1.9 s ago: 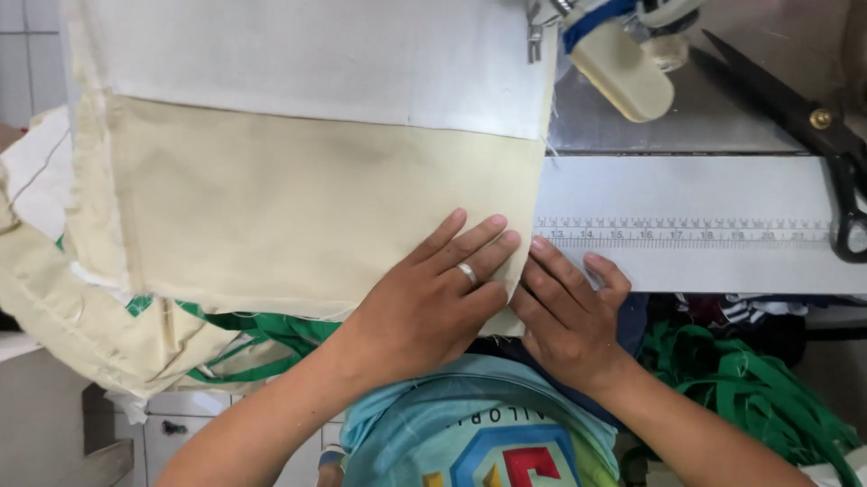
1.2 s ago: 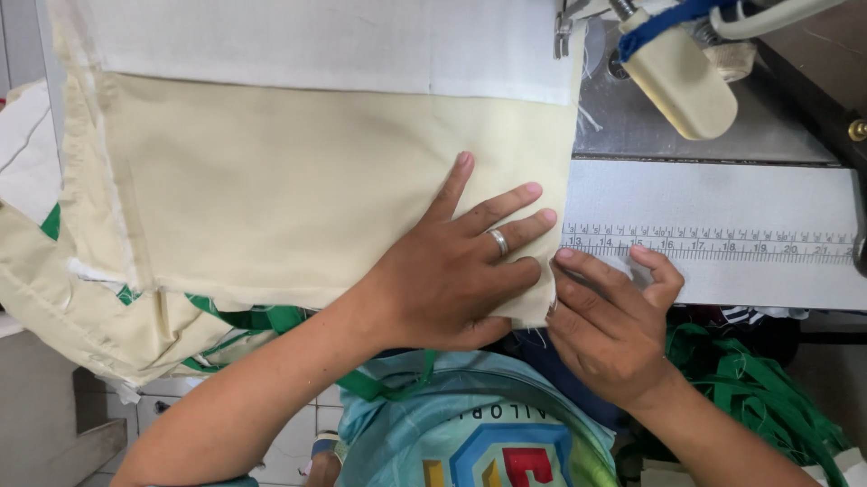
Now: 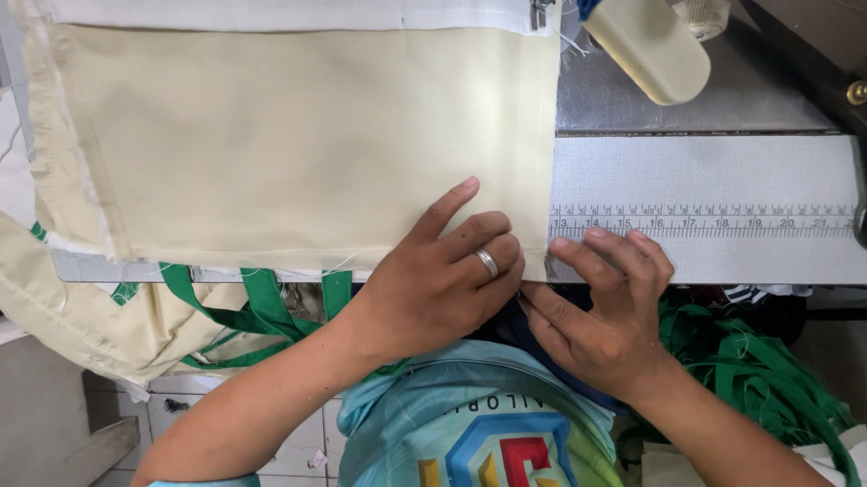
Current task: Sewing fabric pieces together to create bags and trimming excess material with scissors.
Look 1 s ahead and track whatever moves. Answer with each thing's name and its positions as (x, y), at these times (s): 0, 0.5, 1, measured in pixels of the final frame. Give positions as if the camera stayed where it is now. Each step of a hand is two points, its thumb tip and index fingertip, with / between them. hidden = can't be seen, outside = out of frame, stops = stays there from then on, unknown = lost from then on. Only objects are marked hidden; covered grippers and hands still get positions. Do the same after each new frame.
cream lined bag panel with green handles: (305, 124) (281, 110) (275, 79)
left hand: (512, 260)/(514, 262) (499, 228)/(514, 221) (501, 137)/(492, 158)
right hand: (527, 293)/(525, 290) (517, 302)/(526, 254) (542, 210)/(538, 180)

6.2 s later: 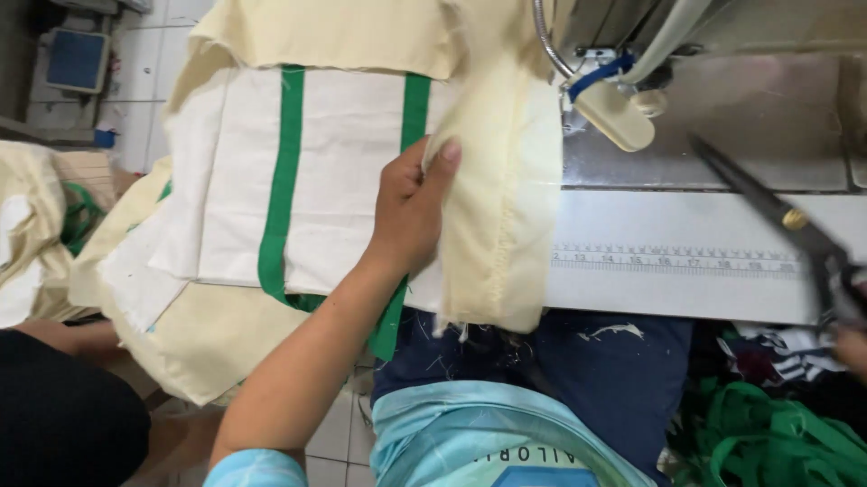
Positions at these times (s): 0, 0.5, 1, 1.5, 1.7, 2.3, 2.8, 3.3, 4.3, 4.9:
white and cream tote bag with green straps: (359, 156) (362, 190) (352, 202) (350, 213) (342, 216) (341, 220) (349, 223) (347, 227) (334, 199) (337, 193)
black tailor's scissors: (795, 221) (596, 382) (586, 354) (581, 322) (583, 328) (567, 303) (564, 290) (574, 272) (551, 342) (544, 298)
left hand: (452, 144)/(441, 184) (447, 144)/(460, 124) (456, 159)/(450, 209) (473, 203)/(502, 193) (470, 221)/(494, 206) (487, 283)/(497, 250) (496, 329)/(506, 299) (502, 370)/(517, 333) (325, 229)/(287, 150) (522, 259)/(514, 212)
right hand: (781, 342)/(814, 347) (616, 479)/(590, 443) (574, 433)/(591, 439) (555, 415)/(579, 405) (564, 406)/(591, 424) (539, 397)/(561, 385) (534, 378)/(554, 375) (546, 355)/(567, 371) (556, 429)/(552, 437) (538, 375)/(532, 392)

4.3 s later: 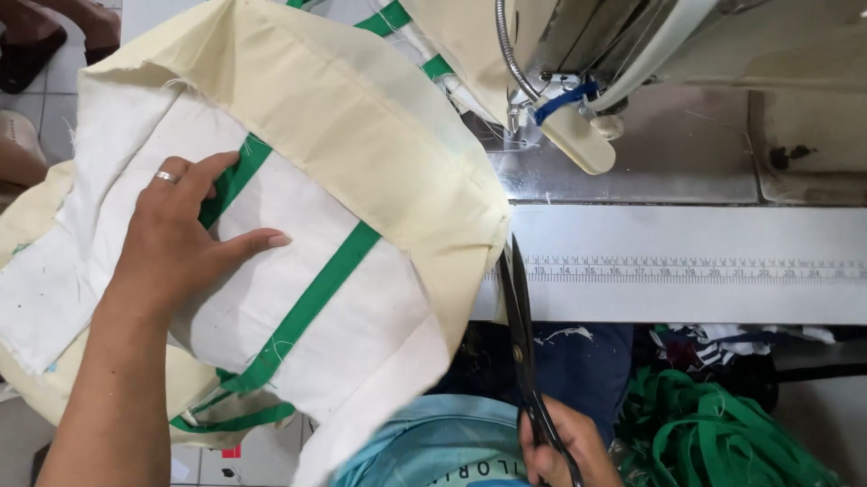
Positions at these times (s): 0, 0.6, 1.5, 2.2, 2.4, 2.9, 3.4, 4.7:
white and cream tote bag with green straps: (291, 210) (299, 205) (284, 206) (289, 216) (299, 226) (307, 243) (307, 250) (298, 292)
black tailor's scissors: (522, 352) (517, 309) (516, 335) (566, 371) (552, 358) (540, 331) (546, 338) (492, 298)
left hand: (282, 243)/(234, 154) (497, 271)/(490, 225) (470, 307)/(477, 283) (456, 334)/(489, 316) (457, 357)/(499, 345) (472, 397)/(512, 388) (472, 409)/(509, 398) (347, 164)/(354, 171)
right hand: (533, 441)/(525, 446) (518, 390)/(508, 404) (536, 421)/(500, 416) (577, 468)/(587, 454) (565, 453)/(578, 437) (548, 425)/(556, 422) (548, 440)/(574, 420) (489, 383)/(517, 390)

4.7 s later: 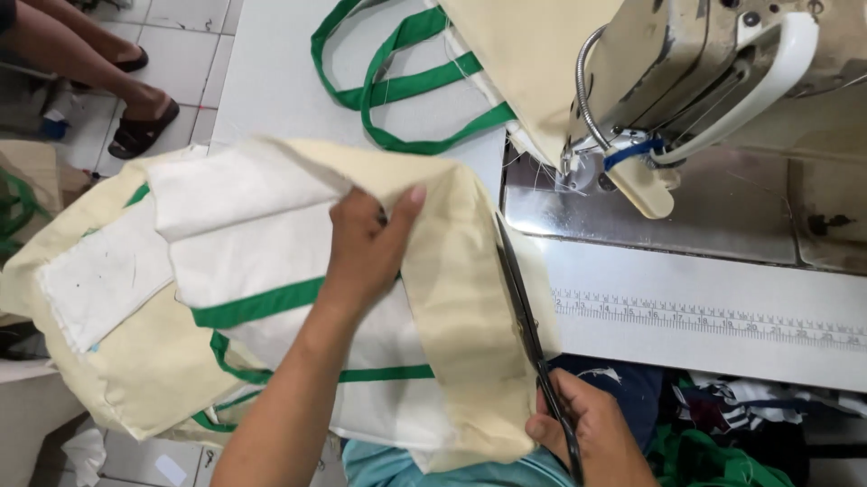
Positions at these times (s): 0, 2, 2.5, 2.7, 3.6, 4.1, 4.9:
white and cream tote bag with green straps: (359, 298) (458, 98) (448, 172) (429, 180) (328, 245) (310, 255) (322, 260)
black tailor's scissors: (526, 326) hidden (600, 431) (576, 422) (552, 403) (546, 374) (571, 375)
left hand: (419, 188)/(419, 195) (480, 302)/(492, 292) (545, 276)/(532, 234) (510, 308)/(492, 237) (437, 265)/(449, 253) (439, 294)/(411, 313) (458, 328)/(408, 355)

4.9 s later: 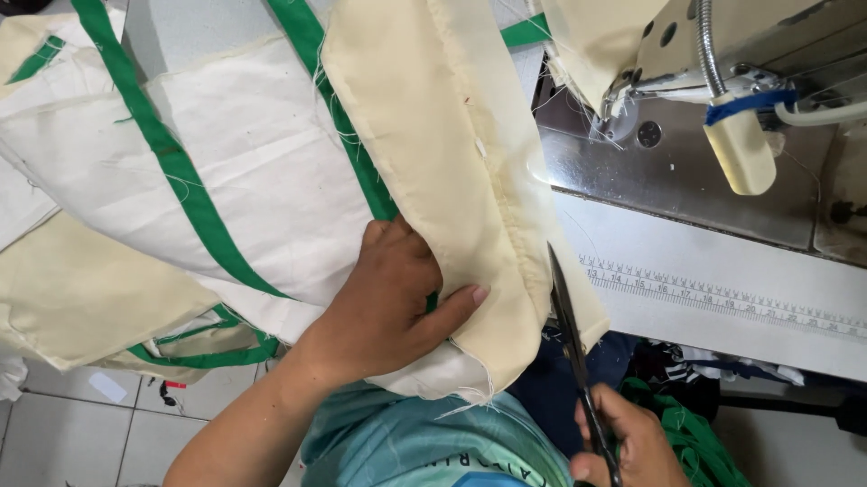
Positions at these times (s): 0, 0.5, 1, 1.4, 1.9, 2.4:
white and cream tote bag with green straps: (312, 189) (317, 188) (327, 210) (327, 213) (324, 214) (320, 224)
black tailor's scissors: (570, 338) (561, 335) (556, 319) (549, 298) (533, 253) (522, 211)
left hand: (479, 292)/(415, 316) (484, 304)/(415, 328) (491, 351)/(479, 347) (488, 374)/(461, 377) (474, 395)/(498, 375) (465, 409)/(449, 401)
right hand: (571, 445)/(583, 430) (557, 432)/(579, 427) (552, 426)/(572, 402) (541, 405)/(565, 391) (527, 369)/(556, 359) (514, 332)/(554, 323)

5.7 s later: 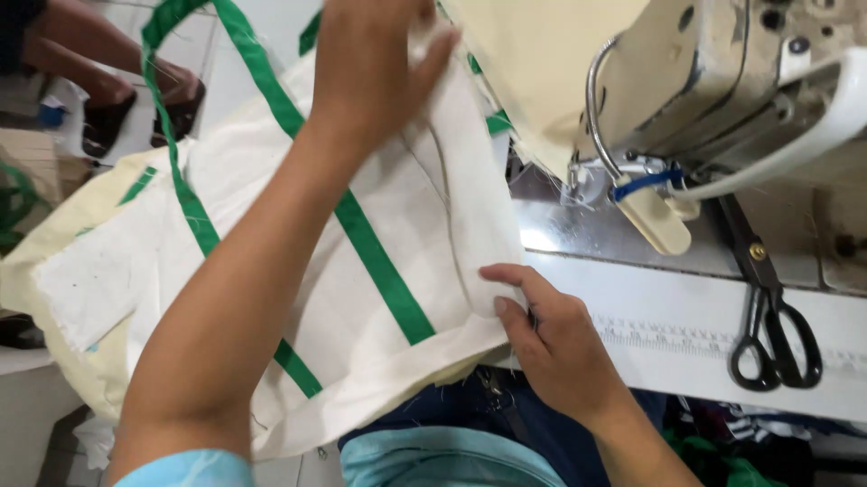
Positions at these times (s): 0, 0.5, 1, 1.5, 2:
white and cream tote bag with green straps: (339, 243) (338, 247) (308, 256) (296, 252) (287, 249)
left hand: (449, 61)/(426, 64) (391, 309)/(431, 186) (375, 336)/(426, 214) (368, 327)/(418, 206) (416, 273)/(430, 169)
right hand: (502, 300)/(479, 275) (519, 337)/(501, 309) (443, 164)/(462, 104) (437, 107)/(428, 69) (394, 395)/(396, 392)

